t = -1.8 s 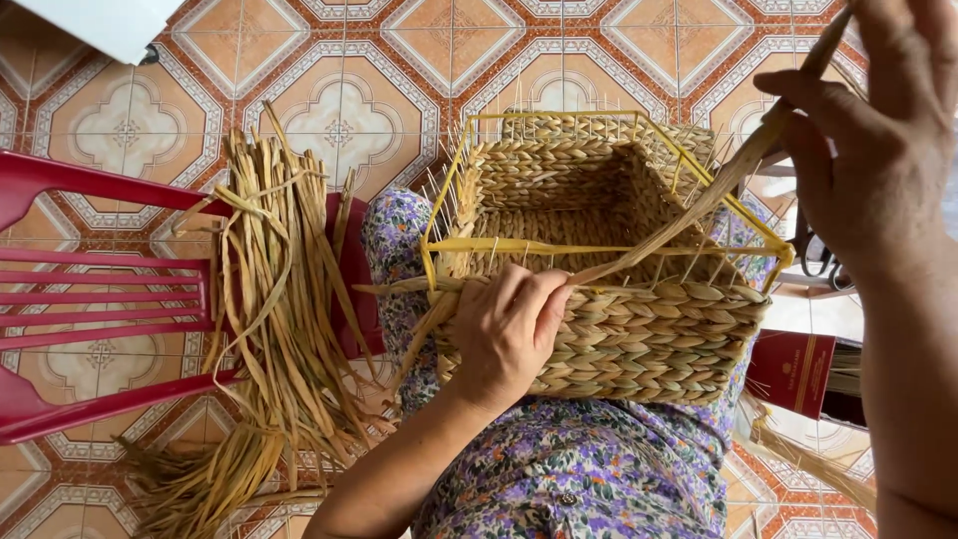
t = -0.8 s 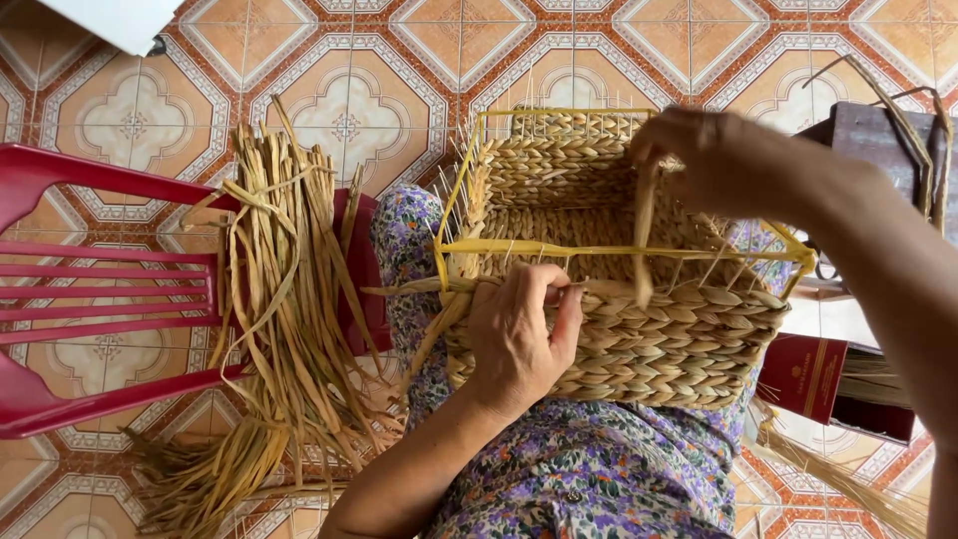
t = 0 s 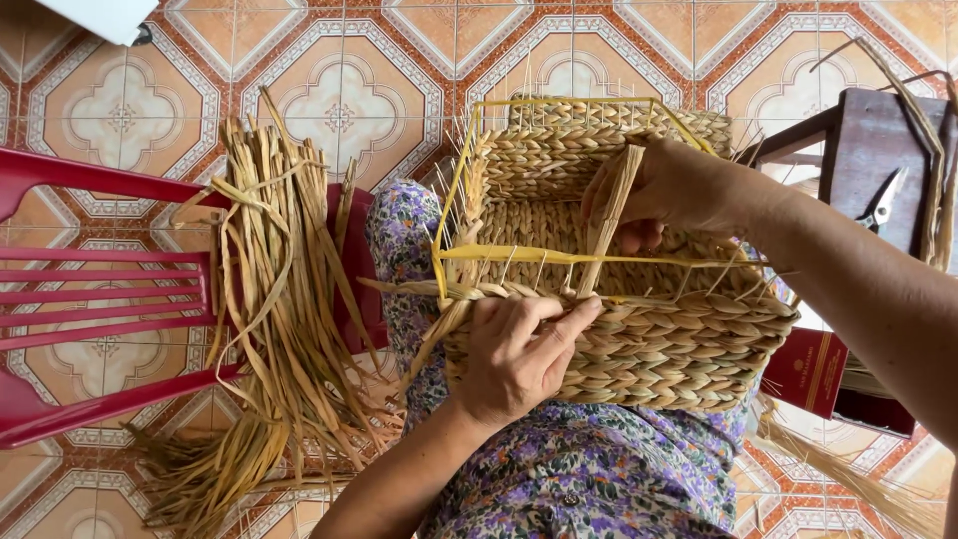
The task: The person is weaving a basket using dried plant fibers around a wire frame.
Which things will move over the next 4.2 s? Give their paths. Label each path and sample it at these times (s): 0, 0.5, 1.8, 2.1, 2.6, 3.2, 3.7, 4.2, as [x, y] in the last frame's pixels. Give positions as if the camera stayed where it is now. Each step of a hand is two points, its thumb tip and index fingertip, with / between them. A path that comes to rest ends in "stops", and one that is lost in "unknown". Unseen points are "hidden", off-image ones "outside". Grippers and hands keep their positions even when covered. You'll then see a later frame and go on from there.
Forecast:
single dried fiber strand: [615, 207] [612, 215] [591, 268] [649, 432] [645, 421] [637, 211] [750, 199] [631, 231]
left hand: [577, 327]/[596, 301] [585, 320]/[594, 304] [575, 304]/[576, 285] [578, 300]/[579, 287] [574, 298]/[574, 278] [595, 306]/[577, 291] [584, 287]/[569, 280] [582, 284]/[569, 281]
right hand: [598, 214]/[587, 221] [594, 228]/[586, 233] [602, 332]/[610, 317] [733, 502]/[713, 497] [624, 373]/[620, 365] [634, 215]/[631, 205] [583, 255]/[561, 245] [583, 282]/[564, 272]

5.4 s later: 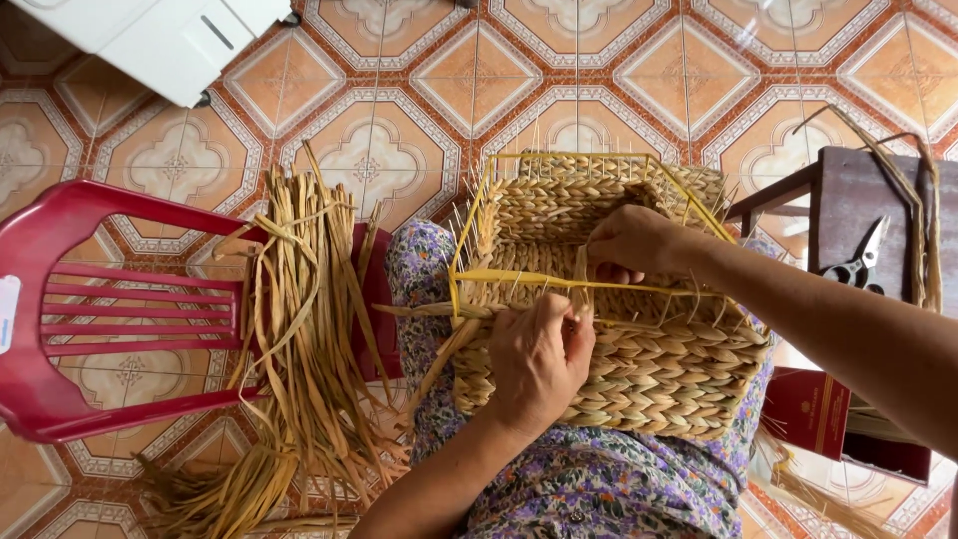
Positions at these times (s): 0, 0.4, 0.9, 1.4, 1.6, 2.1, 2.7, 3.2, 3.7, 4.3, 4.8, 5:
single dried fiber strand: [582, 269] [584, 268] [613, 237] [599, 242] [598, 242] [591, 259] [590, 279] [649, 373] [661, 299] [654, 342] [599, 256] [616, 232]
left hand: [589, 307]/[570, 317] [591, 315]/[574, 320] [593, 335]/[588, 323] [583, 340]/[597, 317] [586, 343]/[598, 318] [594, 344]/[597, 325] [588, 330]/[585, 303] [579, 316]/[586, 300] [572, 315]/[593, 299] [581, 325]/[590, 299] [584, 325]/[590, 307] [569, 337]/[574, 318]
right hand: [582, 249]/[582, 264] [596, 235]/[587, 223] [609, 198]/[629, 137] [607, 189]/[609, 201] [595, 210]/[583, 216] [590, 231]/[586, 242] [654, 233]/[655, 200] [706, 447]/[716, 434] [892, 201]/[874, 219] [603, 294]/[573, 273] [605, 237]/[599, 248] [617, 206]/[616, 188]

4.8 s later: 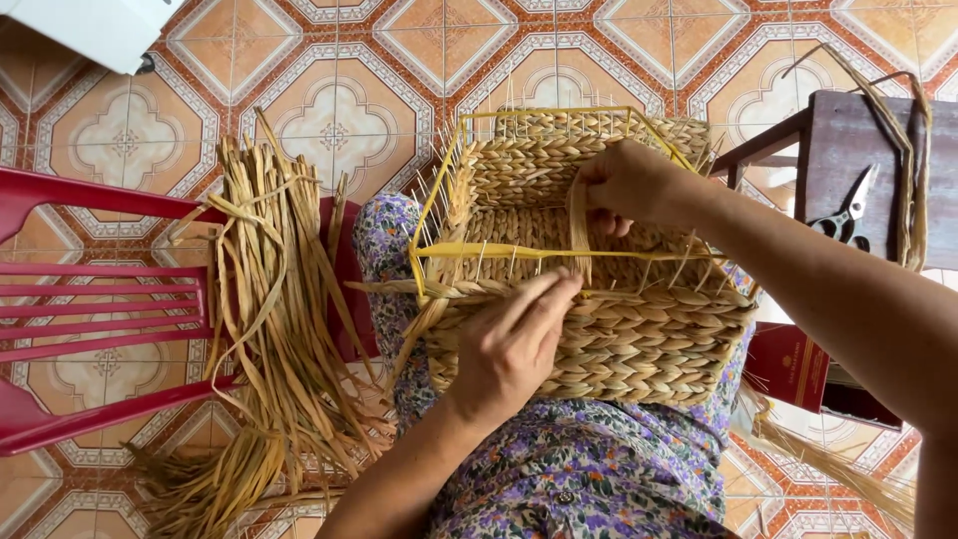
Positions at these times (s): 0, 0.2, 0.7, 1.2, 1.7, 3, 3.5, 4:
single dried fiber strand: [578, 225] [594, 198] [575, 210] [576, 228] [577, 227] [569, 243] [583, 319] [572, 302]
left hand: [562, 301]/[567, 282] [547, 314]/[550, 295] [554, 322]/[572, 301] [555, 322]/[571, 297] [558, 318]/[571, 297] [563, 320]/[569, 308] [607, 392]/[613, 370] [556, 304]/[576, 279]
right hand: [583, 205]/[577, 216] [593, 170]/[592, 151] [611, 163]/[585, 139] [587, 204]/[564, 209] [572, 192]/[560, 197] [566, 256]/[560, 251] [585, 239]/[574, 216] [571, 338]/[576, 306]

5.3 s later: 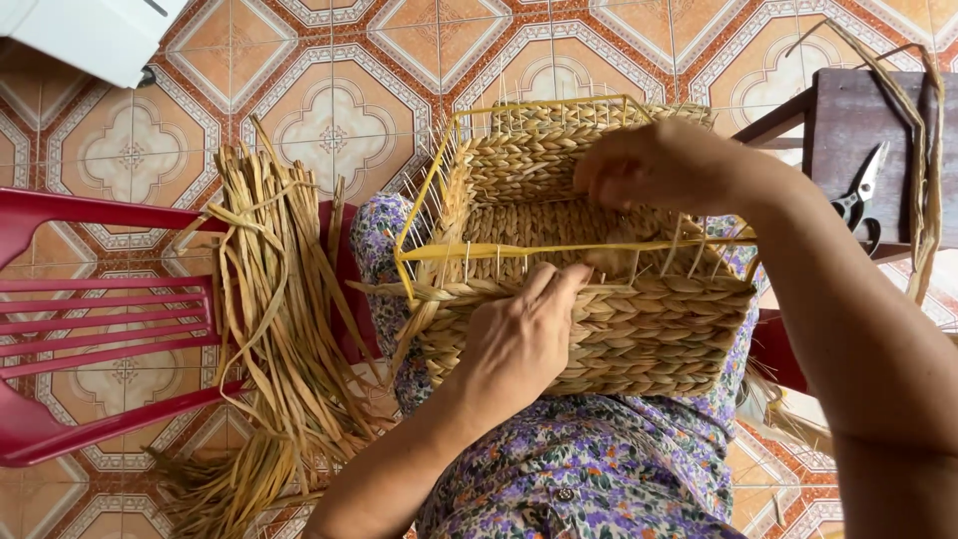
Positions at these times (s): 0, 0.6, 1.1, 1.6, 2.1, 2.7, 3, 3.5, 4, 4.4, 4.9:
single dried fiber strand: [602, 260] [579, 240] [593, 214] [575, 220] [573, 235] [590, 259] [592, 257] [607, 372] [667, 290] [566, 229] [588, 251]
left hand: [564, 297]/[573, 273] [562, 299]/[557, 284] [560, 318]/[585, 293] [575, 317]/[583, 290] [578, 322]/[587, 296] [569, 280]/[561, 265] [567, 278]/[560, 262] [567, 279]/[567, 266] [557, 302]/[580, 282] [578, 291]/[581, 266] [569, 291]/[567, 281]
right hand: [600, 187]/[578, 177] [589, 216]/[597, 222] [599, 184]/[573, 152] [573, 185]/[564, 190] [567, 206]/[564, 215] [618, 208]/[608, 166] [607, 322]/[603, 290] [637, 462]/[623, 448] [781, 288]/[792, 293] [566, 155]/[551, 140] [583, 233]/[602, 238]

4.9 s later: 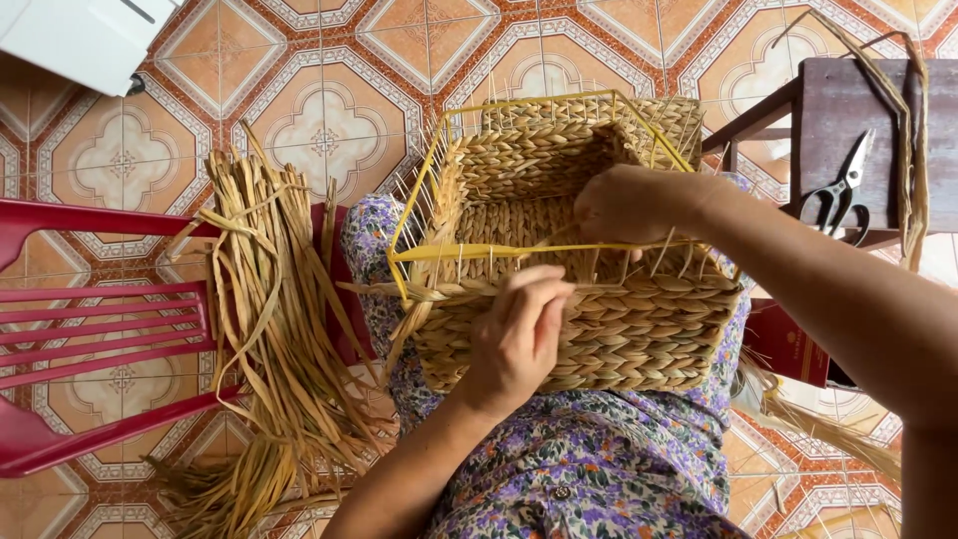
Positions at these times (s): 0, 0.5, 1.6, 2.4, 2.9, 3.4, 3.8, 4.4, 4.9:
single dried fiber strand: [581, 252] [580, 230] [585, 236] [585, 251] [598, 254] [616, 361] [628, 370] [580, 205] [575, 226]
left hand: [562, 293]/[560, 283] [566, 327]/[590, 305] [580, 322]/[596, 288] [576, 283]/[567, 275] [578, 281]/[588, 267] [573, 289]/[582, 269] [574, 288]/[584, 274] [561, 298]/[579, 276] [583, 285]/[584, 270]
right hand: [576, 234]/[595, 238] [576, 210]/[552, 198] [578, 212]/[568, 211] [591, 246]/[585, 252] [616, 325]/[611, 290] [662, 445]/[650, 443] [611, 364]/[604, 344] [580, 206]/[587, 195] [584, 271]/[575, 256]

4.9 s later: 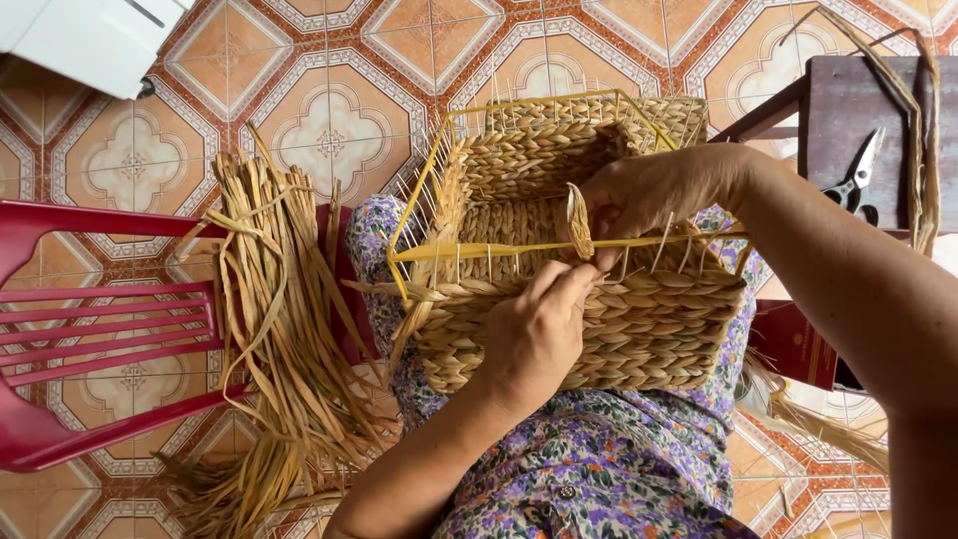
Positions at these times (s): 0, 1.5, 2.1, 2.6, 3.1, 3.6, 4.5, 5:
single dried fiber strand: [579, 225] [598, 231] [593, 240] [602, 266] [606, 253] [648, 340] [602, 239] [589, 241]
left hand: [586, 284]/[588, 269] [591, 309]/[602, 284] [593, 310]/[600, 285] [592, 295]/[581, 262] [582, 286]/[588, 264] [585, 286]/[599, 263] [596, 302]/[617, 265] [603, 280]/[619, 270]
right hand: [588, 270]/[579, 255] [596, 209]/[578, 205] [589, 223]/[582, 223] [637, 216]/[600, 218] [606, 302]/[611, 288] [696, 415]/[696, 411] [686, 269]/[684, 252] [645, 271]/[664, 248]

